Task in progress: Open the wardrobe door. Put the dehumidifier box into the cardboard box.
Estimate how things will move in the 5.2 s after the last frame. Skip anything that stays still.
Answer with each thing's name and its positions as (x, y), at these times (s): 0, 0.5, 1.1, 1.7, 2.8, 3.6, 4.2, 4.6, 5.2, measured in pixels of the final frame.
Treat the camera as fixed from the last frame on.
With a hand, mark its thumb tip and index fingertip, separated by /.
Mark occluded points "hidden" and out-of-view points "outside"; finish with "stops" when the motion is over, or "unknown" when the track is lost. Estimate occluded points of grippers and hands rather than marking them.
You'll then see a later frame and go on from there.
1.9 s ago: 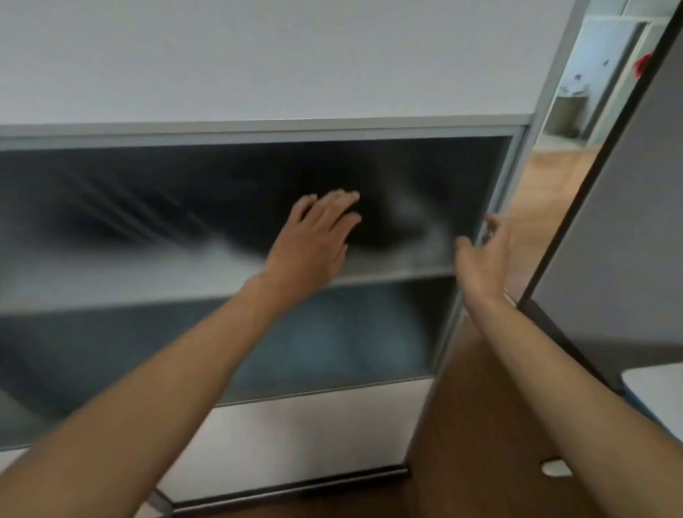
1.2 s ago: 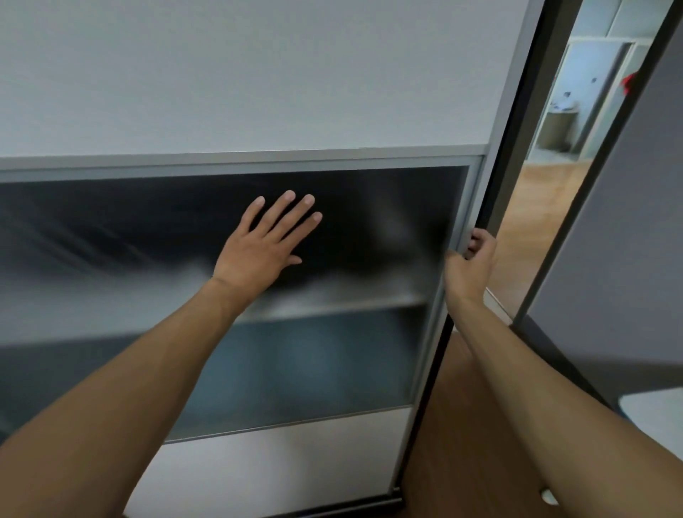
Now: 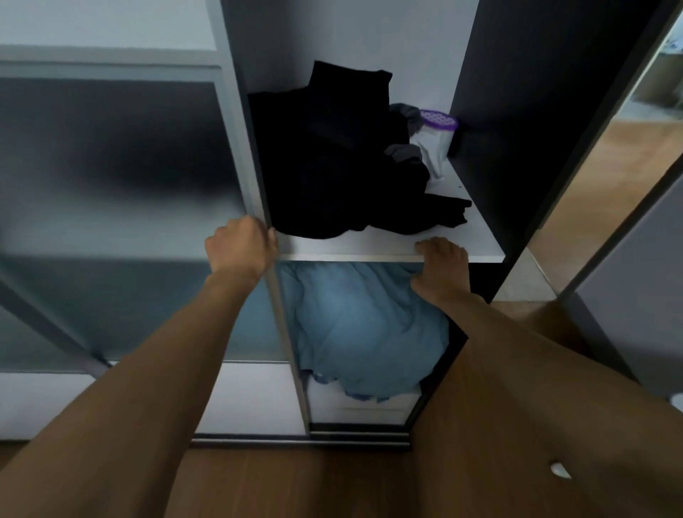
sliding wardrobe door with frosted glass panel: (91, 224) (62, 229) (139, 266) stops
dehumidifier box with purple lid: (435, 132) (435, 132) (435, 132) (433, 124) (454, 101) (188, 455) hidden hidden hidden
left hand: (270, 228)/(257, 236) (234, 254)/(228, 261) (421, 150)/(427, 153) (422, 118)/(409, 122) (442, 69)/(440, 81) (129, 497)/(146, 457) unknown
right hand: (417, 278)/(417, 248) (424, 282)/(419, 245) (447, 199)/(438, 200) (440, 122)/(442, 130) (484, 78)/(482, 85) (222, 394)/(217, 415) unknown

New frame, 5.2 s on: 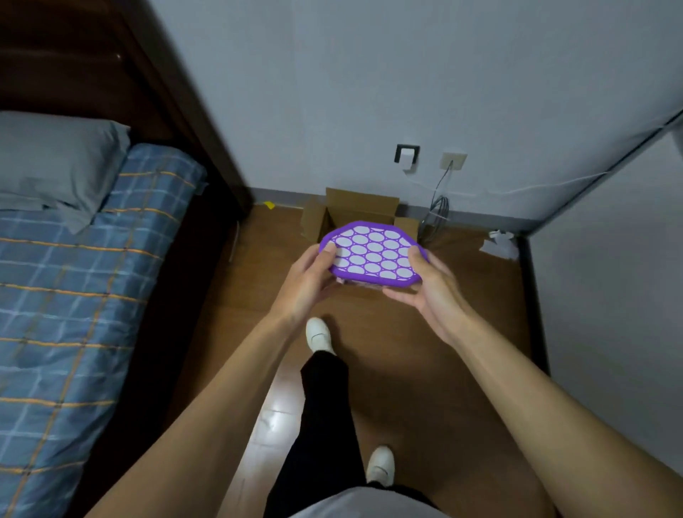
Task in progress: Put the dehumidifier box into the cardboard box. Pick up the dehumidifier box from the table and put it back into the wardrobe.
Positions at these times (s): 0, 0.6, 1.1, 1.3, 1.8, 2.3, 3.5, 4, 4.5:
dehumidifier box with purple lid: (372, 255) (353, 172) (354, 222) (354, 234) (355, 244) (356, 243) (356, 243) hidden hidden
left hand: (335, 242)/(344, 247) (330, 168)/(337, 170) (344, 216)/(344, 219) (347, 226)/(345, 229) (349, 234)/(346, 240) (333, 194)/(336, 192) outside outside outside
right hand: (406, 250)/(406, 249) (372, 160)/(371, 170) (364, 215)/(363, 220) (363, 227)/(364, 231) (362, 234)/(362, 241) (357, 194)/(353, 191) (331, 334)/(340, 338) outside outside

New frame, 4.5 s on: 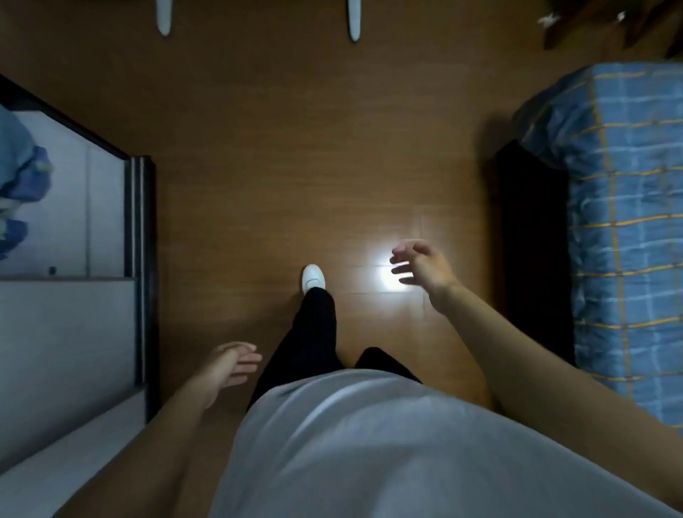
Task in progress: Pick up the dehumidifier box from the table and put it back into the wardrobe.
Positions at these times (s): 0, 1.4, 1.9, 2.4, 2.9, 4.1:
left hand: (246, 350)/(257, 353) outside outside outside outside outside
right hand: (400, 253)/(394, 255) outside outside outside outside outside

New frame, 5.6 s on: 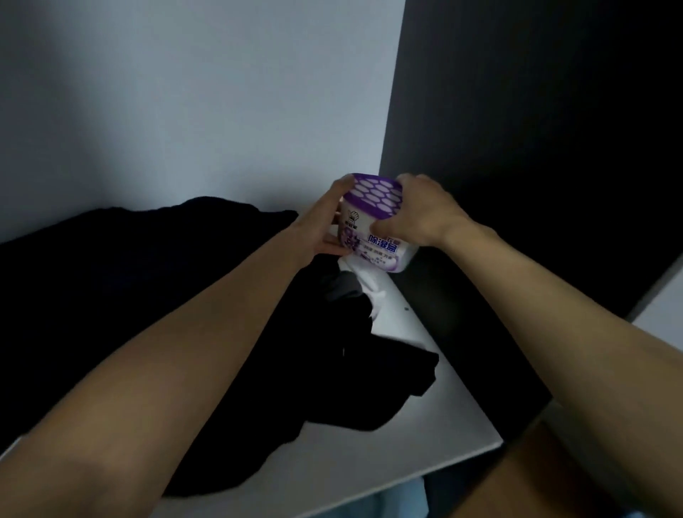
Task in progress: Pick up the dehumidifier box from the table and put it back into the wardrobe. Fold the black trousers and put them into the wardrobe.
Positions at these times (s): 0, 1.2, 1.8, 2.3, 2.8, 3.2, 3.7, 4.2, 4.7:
dehumidifier box with purple lid: (378, 221) (352, 237) stops
black trousers: (59, 310) (59, 310) (59, 310) (59, 310) (59, 310) (59, 310) (59, 310) (59, 310) outside
left hand: (354, 178)/(362, 208) (333, 256)/(333, 237) (329, 245)/(336, 246) (309, 261)/(313, 239) outside outside outside outside outside
right hand: (368, 232)/(388, 196) (347, 240)/(354, 217) (346, 244)/(353, 208) (354, 246)/(350, 241) (215, 421)/(214, 412) (184, 353)/(191, 367) (91, 447)/(103, 387) outside outside

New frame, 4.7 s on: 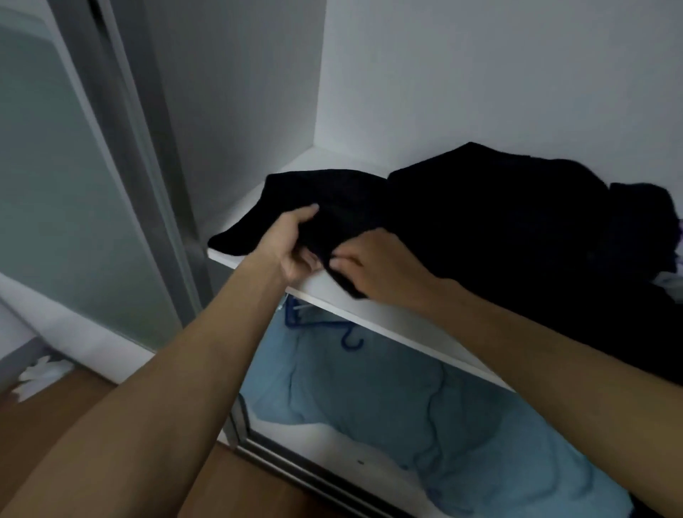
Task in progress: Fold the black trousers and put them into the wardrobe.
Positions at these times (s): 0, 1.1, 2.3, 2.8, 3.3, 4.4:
black trousers: (326, 219) (256, 461) (242, 515) (286, 482) outside outside
left hand: (322, 206)/(338, 218) (156, 488)/(178, 426) (40, 510)/(105, 469) (102, 462)/(103, 448) (237, 447)/(264, 458) (255, 482)/outside
right hand: (336, 259)/(351, 273) (356, 483)/(326, 481) (370, 468)/(356, 439) (439, 512)/(430, 496) outside outside

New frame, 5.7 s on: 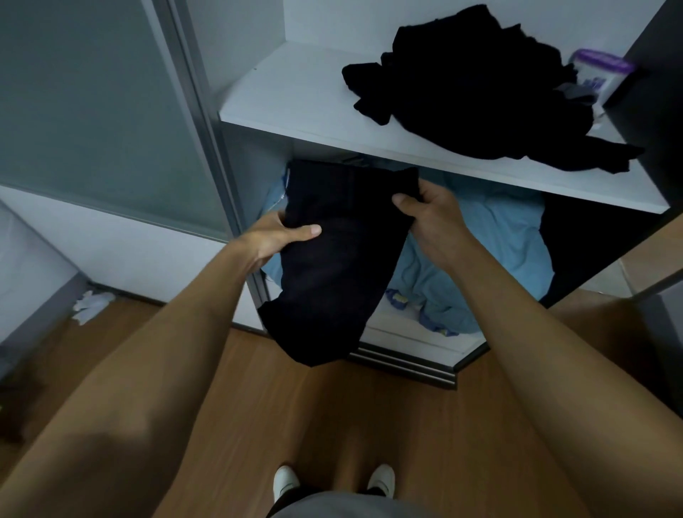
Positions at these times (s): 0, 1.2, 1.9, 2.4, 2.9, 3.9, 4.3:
black trousers: (336, 256) (366, 238) (366, 278) (366, 302) (367, 287) (364, 311) (357, 301)
left hand: (324, 234)/(317, 217) (332, 184)/(330, 199) (319, 186)/(341, 199) (331, 246)/(335, 256) (316, 225)/(343, 243) (341, 252)/(345, 253) (331, 241)/(334, 244)
right hand: (390, 198)/(384, 188) (405, 198)/(397, 196) (415, 223)/(392, 232) (424, 219)/(386, 237) (412, 245)/(400, 247) (400, 266)/(399, 269) (393, 261)/(390, 261)

